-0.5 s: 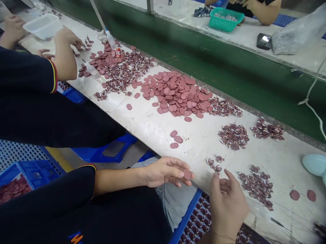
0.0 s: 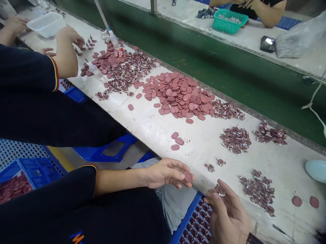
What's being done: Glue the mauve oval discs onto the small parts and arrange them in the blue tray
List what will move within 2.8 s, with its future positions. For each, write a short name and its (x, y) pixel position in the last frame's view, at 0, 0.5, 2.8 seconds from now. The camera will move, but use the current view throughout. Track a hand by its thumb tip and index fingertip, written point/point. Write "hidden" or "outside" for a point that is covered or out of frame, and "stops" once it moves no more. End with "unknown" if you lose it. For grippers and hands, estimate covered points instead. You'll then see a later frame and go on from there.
mauve oval disc: (188, 176) (191, 186) outside
mauve oval disc: (175, 147) (175, 147) (180, 159)
small maroon and white part: (220, 190) (208, 201) outside
left hand: (186, 178)/(190, 172) (190, 189)/(195, 184) (182, 165)/(181, 161)
right hand: (216, 191)/(219, 182) (200, 205)/(205, 197) outside

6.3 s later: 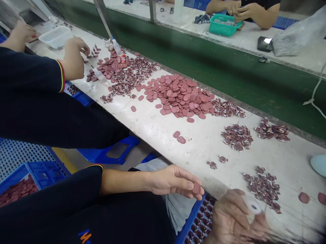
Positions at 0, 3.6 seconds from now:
translucent glue bottle: (252, 207) (250, 200)
mauve oval disc: (196, 188) outside
small maroon and white part: (212, 165) outside
left hand: (194, 188)/(202, 187) (188, 153)/(189, 146)
right hand: (254, 211)/(225, 189) outside

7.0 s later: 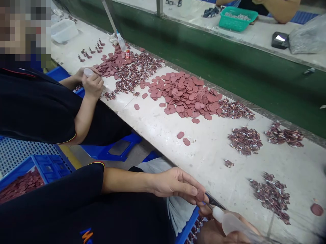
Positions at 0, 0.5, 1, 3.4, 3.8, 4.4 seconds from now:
translucent glue bottle: hidden hidden (262, 218) (251, 201) stops
mauve oval disc: (200, 195) (200, 194) (195, 183) (208, 203) outside outside
small maroon and white part: (229, 163) (229, 163) (229, 163) (215, 208) outside outside
left hand: (200, 193)/(207, 195) (200, 192)/(207, 195) (192, 182)/(199, 185) (200, 198)/(201, 192) (187, 144)/(188, 144) (190, 150)/(190, 144)

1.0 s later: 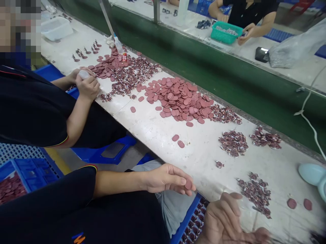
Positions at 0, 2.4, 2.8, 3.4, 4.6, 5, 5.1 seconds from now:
translucent glue bottle: (247, 213) (238, 198) (238, 198) (238, 198) (238, 198) (241, 205) (244, 191)
mauve oval disc: (188, 184) (201, 203) outside outside hidden hidden hidden
mauve oval disc: (181, 144) (181, 144) (181, 144) (181, 143) (173, 146) (174, 154) (173, 157)
small maroon and white part: (219, 165) (209, 206) outside outside hidden hidden hidden
left hand: (186, 183)/(192, 185) (193, 198)/(194, 192) (182, 147)/(183, 147) (184, 153)/(185, 146) (177, 156)/(177, 150) (180, 161)/(179, 160) (179, 162)/(179, 161)
right hand: (211, 184)/(221, 181) (203, 206)/(208, 202) unknown

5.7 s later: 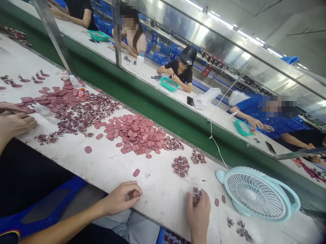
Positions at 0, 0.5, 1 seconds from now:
pile of small maroon parts: (197, 197) (184, 196) (166, 195)
right hand: (189, 191)/(202, 187) (168, 200)/(180, 187) (195, 203)/(189, 191)

